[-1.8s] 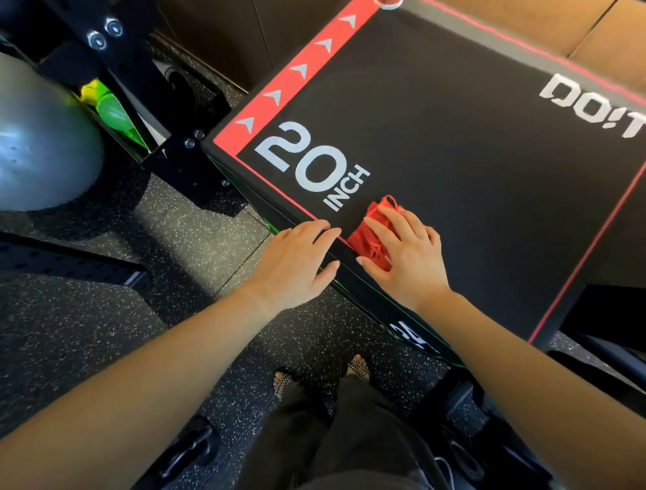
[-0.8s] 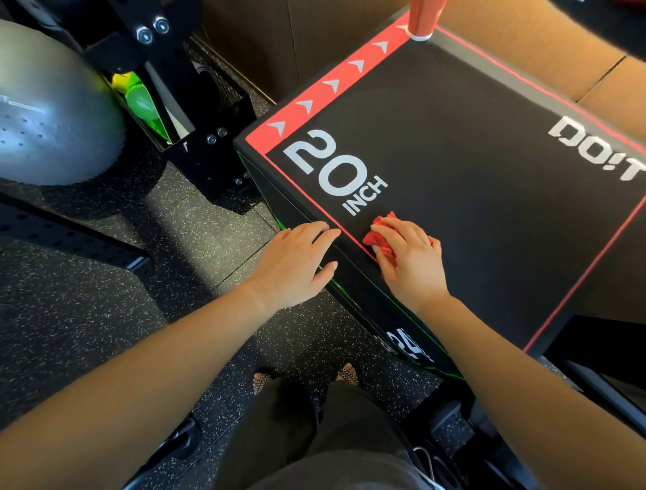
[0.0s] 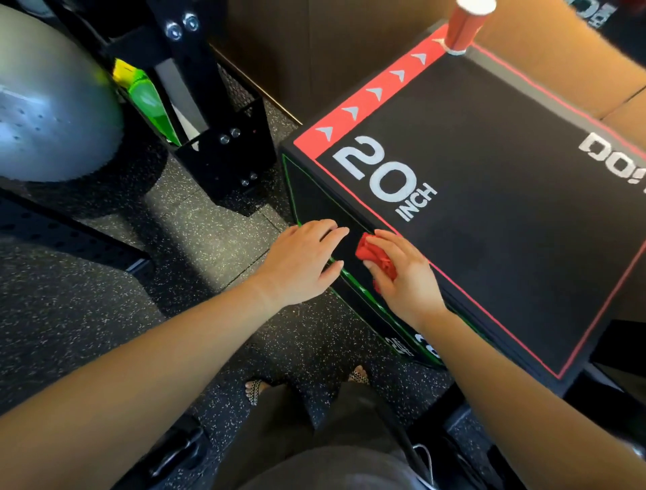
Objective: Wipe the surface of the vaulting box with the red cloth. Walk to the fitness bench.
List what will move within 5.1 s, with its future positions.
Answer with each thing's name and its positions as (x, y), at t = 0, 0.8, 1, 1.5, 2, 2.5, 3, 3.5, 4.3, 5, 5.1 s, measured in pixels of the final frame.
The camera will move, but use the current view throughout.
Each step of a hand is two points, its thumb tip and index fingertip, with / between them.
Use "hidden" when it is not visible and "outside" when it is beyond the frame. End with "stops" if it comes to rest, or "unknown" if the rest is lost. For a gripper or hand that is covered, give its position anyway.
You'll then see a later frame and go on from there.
red cloth: (376, 258) (64, 324) outside outside outside outside outside outside outside hidden hidden
left hand: (342, 259)/(345, 225) (20, 353)/(9, 320) outside outside outside outside outside outside unknown
right hand: (368, 262)/(367, 237) (48, 334)/(44, 314) outside outside outside outside outside outside unknown

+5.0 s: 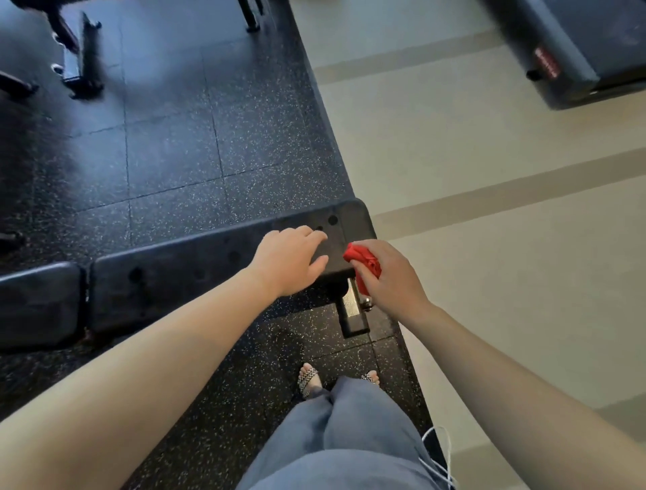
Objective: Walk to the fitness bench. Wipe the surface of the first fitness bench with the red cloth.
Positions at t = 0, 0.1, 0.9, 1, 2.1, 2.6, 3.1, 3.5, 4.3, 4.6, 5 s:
red cloth: (363, 263) (372, 260) (381, 231) (374, 230) (348, 222) (353, 221) (353, 222) (351, 221) (353, 224) (358, 234) (348, 213)
left hand: (329, 251)/(327, 227) (334, 248)/(332, 224) (359, 238)/(350, 223) (351, 240)/(343, 227) (341, 237)/(336, 221) (341, 236)/(335, 220) (341, 236)/(336, 220) (341, 237)/(335, 220) (341, 236)/(335, 221) (338, 234)/(331, 219) (334, 233)/(326, 219)
right hand: (351, 261)/(349, 246) (360, 256)/(357, 242) (374, 232)/(370, 224) (367, 231)/(363, 223) (344, 225)/(342, 211) (349, 229)/(345, 215) (347, 229)/(346, 213) (347, 225)/(346, 213) (348, 228)/(346, 216) (354, 238)/(351, 227) (344, 217)/(342, 208)

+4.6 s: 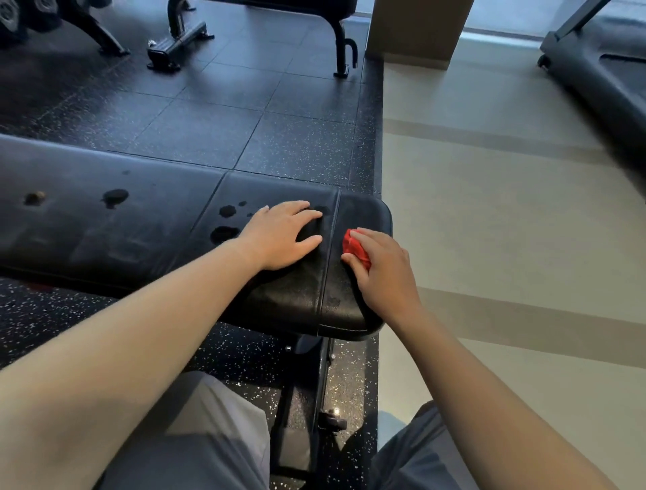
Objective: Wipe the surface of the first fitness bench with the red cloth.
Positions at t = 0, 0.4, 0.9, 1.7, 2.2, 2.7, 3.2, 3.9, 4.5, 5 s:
red cloth: (356, 250) (354, 211) (348, 228) (346, 219) (340, 211) (345, 192) (351, 201) (357, 272) (353, 292) (320, 243)
left hand: (318, 235)/(318, 207) (312, 231)/(310, 204) (311, 231)/(310, 204) (312, 230)/(310, 203) (312, 230)/(311, 203) (312, 230)/(310, 203) (313, 230)/(311, 203) (311, 230)/(310, 204) (310, 231)/(309, 205) (293, 245)/(301, 218)
right hand: (345, 254)/(350, 232) (344, 213)/(347, 199) (336, 236)/(335, 219) (335, 224)/(334, 205) (331, 211)/(331, 199) (338, 193)/(338, 195) (342, 202)/(344, 196) (348, 277)/(352, 251) (342, 297)/(342, 269) (310, 247)/(315, 226)

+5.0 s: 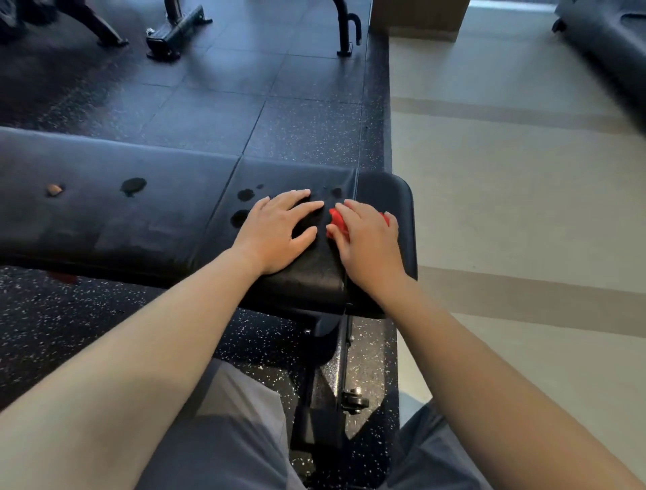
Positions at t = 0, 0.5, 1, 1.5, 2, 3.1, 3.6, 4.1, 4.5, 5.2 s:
red cloth: (342, 222) (346, 234) (333, 209) (333, 214) (336, 199) (321, 207) (303, 203) (293, 163) (297, 221) (287, 222)
left hand: (315, 226)/(320, 198) (314, 226)/(320, 198) (291, 215)/(291, 187) (290, 214)/(290, 187) (289, 217)/(290, 188) (255, 214)/(257, 190) stops
right hand: (333, 227)/(336, 206) (334, 239)/(335, 214) (324, 210)/(326, 193) (321, 220)/(325, 198) (326, 205)/(328, 189) (310, 210)/(310, 200) (292, 211)/(294, 190) (284, 167)/(290, 171) (283, 228)/(287, 204) (275, 233)/(277, 208)

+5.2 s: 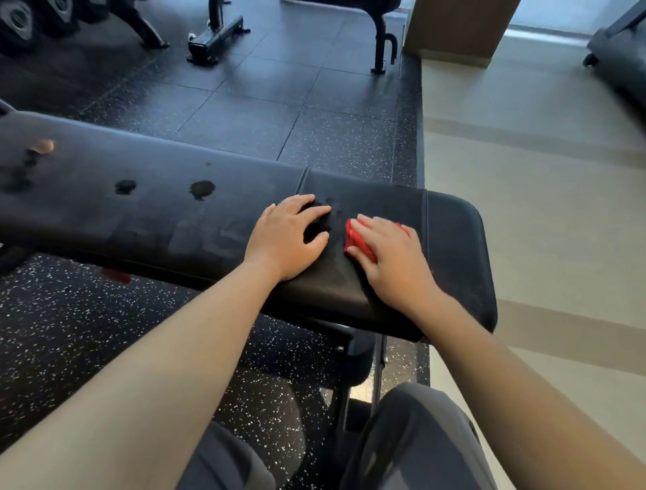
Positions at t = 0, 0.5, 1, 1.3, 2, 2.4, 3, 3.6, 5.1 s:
red cloth: (361, 239) (367, 234) (391, 203) (392, 183) (373, 267) (361, 263) (339, 273) (317, 253) (314, 167)
left hand: (326, 229)/(328, 202) (323, 231)/(325, 203) (319, 233)/(327, 207) (318, 231)/(327, 208) (320, 229)/(327, 206) (299, 240)/(314, 215) (275, 245)/(291, 222) (276, 230)/(284, 206) (269, 232)/(283, 208)
right hand: (350, 249)/(350, 223) (357, 242)/(359, 222) (383, 207)/(388, 209) (387, 183)/(390, 190) (361, 273)/(363, 248) (351, 265)/(361, 244) (323, 280)/(334, 255) (304, 261)/(311, 236) (307, 166)/(311, 170)

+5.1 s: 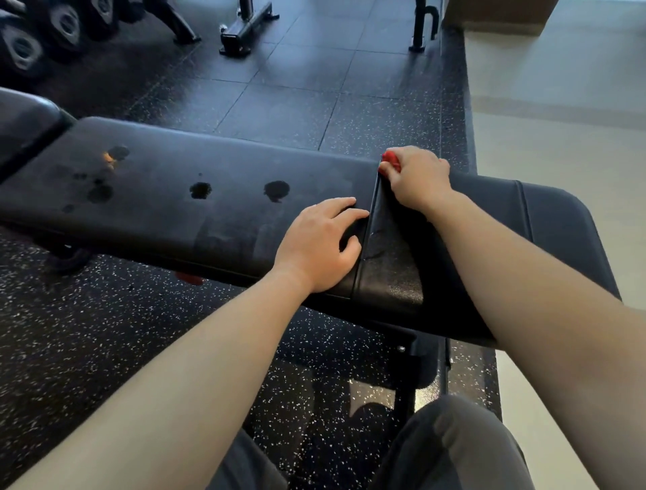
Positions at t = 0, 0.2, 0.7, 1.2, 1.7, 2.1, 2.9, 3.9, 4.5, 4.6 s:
red cloth: (391, 162) (389, 165) (385, 234) (380, 194) (374, 276) (383, 216) (405, 218) (424, 295) (500, 309) (485, 310)
left hand: (354, 235)/(365, 209) (352, 234)/(364, 209) (340, 229)/(346, 201) (327, 227)/(342, 201) (321, 227)/(337, 205) (321, 226)/(338, 204) (314, 225)/(337, 207) (318, 220)/(338, 203) stops
right hand: (384, 161)/(385, 164) (381, 169)/(385, 172) (375, 241)/(374, 216) (368, 196)/(370, 186) (357, 286)/(364, 257) (373, 217)/(376, 206) (394, 226)/(393, 205) (411, 305)/(414, 274) (487, 311)/(492, 281) (467, 313)/(472, 281)

